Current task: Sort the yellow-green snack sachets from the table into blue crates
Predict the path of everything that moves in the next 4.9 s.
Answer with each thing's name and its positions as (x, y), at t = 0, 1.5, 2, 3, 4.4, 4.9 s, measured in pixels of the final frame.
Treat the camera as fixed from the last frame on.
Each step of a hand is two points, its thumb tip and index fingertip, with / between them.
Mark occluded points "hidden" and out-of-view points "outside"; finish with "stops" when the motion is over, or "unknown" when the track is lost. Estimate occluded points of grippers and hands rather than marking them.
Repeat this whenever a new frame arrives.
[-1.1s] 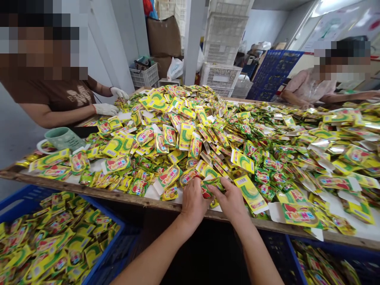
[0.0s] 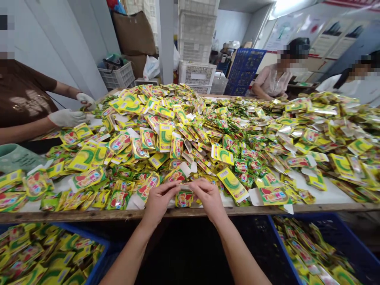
yellow-green snack box: hidden (180, 203) (181, 201) (183, 191) (179, 198) (178, 195)
bunch of snack sachets: hidden hidden (246, 167) (191, 183) hidden hidden

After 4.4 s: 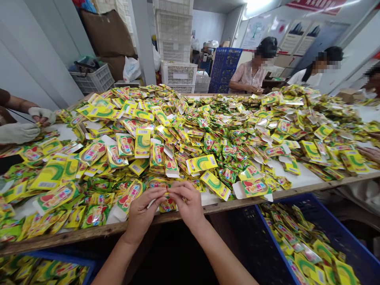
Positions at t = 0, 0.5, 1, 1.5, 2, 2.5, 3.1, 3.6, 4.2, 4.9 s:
yellow-green snack box: (129, 196) (129, 196) (129, 196) (135, 189) (168, 193) (169, 193) (169, 197) (167, 197) (167, 201) (169, 201)
bunch of snack sachets: hidden (190, 183) (227, 172) (222, 178) (192, 181) (191, 184) (172, 191) (169, 192) hidden hidden
left hand: (164, 199)/(166, 193) (163, 207)/(173, 196) (79, 278)/(86, 274) (141, 189)/(136, 171) (160, 185)/(160, 192) (166, 189)/(164, 185) (180, 197)/(178, 197) (175, 199)/(177, 193) (165, 195)/(174, 190) (168, 191)/(170, 187)
right hand: (170, 195)/(166, 192) (190, 185)/(193, 180) (223, 176)/(224, 171) (222, 179)/(224, 173) (189, 177)/(192, 171) (186, 185)/(187, 180) (184, 193)/(175, 198) (176, 191)/(168, 190) (175, 194)/(174, 192) (169, 190)/(170, 190)

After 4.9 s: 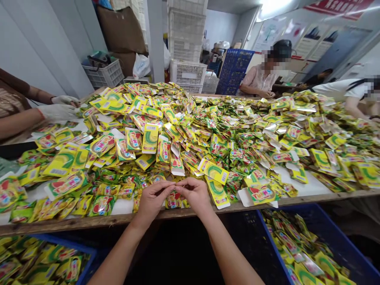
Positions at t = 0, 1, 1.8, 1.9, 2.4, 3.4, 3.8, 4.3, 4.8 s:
yellow-green snack box: (157, 180) (157, 180) (157, 180) (157, 180) (171, 186) (164, 193) (167, 195) (167, 198) (134, 209)
bunch of snack sachets: hidden hidden (200, 191) (200, 191) (209, 172) hidden hidden hidden hidden
left hand: (173, 188)/(176, 184) (172, 206)/(182, 196) (82, 247)/(89, 239) (125, 214)/(137, 205) (174, 192)/(174, 176) (172, 195)/(174, 186) (164, 190)/(166, 183) (166, 193)/(169, 189) (132, 208)/(135, 194)
right hand: (174, 187)/(176, 187) (222, 180)/(219, 180) (200, 187)/(196, 183) (199, 187)/(196, 182) (202, 174)/(206, 170) (172, 188)/(169, 189) (168, 187)/(166, 186) (171, 192)/(165, 190) (233, 157)/(237, 155)

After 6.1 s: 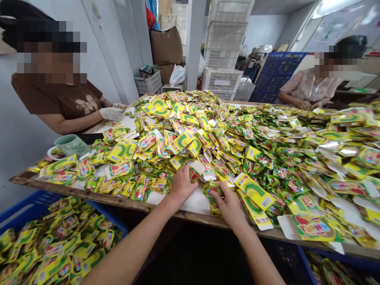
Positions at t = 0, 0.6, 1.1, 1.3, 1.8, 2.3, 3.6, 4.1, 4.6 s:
yellow-green snack box: (194, 172) (200, 192) (195, 191) (195, 194) (197, 199) (194, 198) (193, 201) hidden hidden
bunch of snack sachets: hidden hidden hidden hidden hidden hidden (218, 204) (308, 194) (304, 198)
left hand: (196, 181)/(193, 167) (206, 196)/(204, 188) (201, 197)/(201, 186) (195, 191)/(198, 185) (195, 195)/(196, 189) (193, 188)/(194, 184) (188, 198)/(189, 192) unknown
right hand: (212, 189)/(211, 183) (215, 189)/(208, 187) (197, 187)/(194, 190) (201, 190)/(197, 189) (198, 198)/(197, 193) (195, 188)/(195, 186) (219, 203)/(216, 202) (308, 185)/(318, 189) (305, 186)/(307, 192)

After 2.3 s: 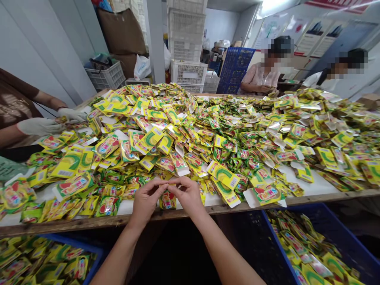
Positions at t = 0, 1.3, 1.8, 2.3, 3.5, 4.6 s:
yellow-green snack box: (224, 175) (224, 175) (224, 175) (222, 174) (177, 195) (178, 196)
bunch of snack sachets: hidden (194, 196) (263, 168) (260, 173) (177, 181) hidden
left hand: (167, 187)/(167, 183) (161, 198)/(162, 192) unknown
right hand: (168, 187)/(168, 185) (195, 194)/(193, 194) (262, 161)/(269, 163) (260, 163)/(262, 168) (176, 182)/(175, 182) (177, 197)/(181, 202)

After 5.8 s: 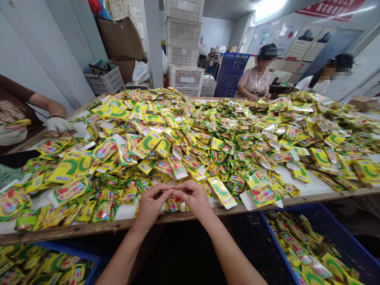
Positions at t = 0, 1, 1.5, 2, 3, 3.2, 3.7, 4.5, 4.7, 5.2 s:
yellow-green snack box: (173, 200) (120, 258) hidden hidden hidden hidden hidden hidden hidden hidden
yellow-green snack box: (193, 165) (193, 165) (193, 165) (193, 165) (180, 167) (179, 179) (177, 191) (164, 196) (168, 197) (169, 194)
bunch of snack sachets: hidden (214, 172) (218, 170) (234, 155) (230, 154) (215, 160) (183, 184) hidden hidden hidden
left hand: (172, 191)/(173, 189) (123, 240)/(128, 229) unknown
right hand: (172, 192)/(173, 190) (213, 170)/(213, 170) (224, 168)/(226, 170) (230, 157)/(235, 154) (225, 157)/(229, 154) (212, 163)/(213, 162) (186, 190)/(182, 192) (170, 195)/(169, 195) (175, 195)/(173, 195) (172, 192)/(174, 193)

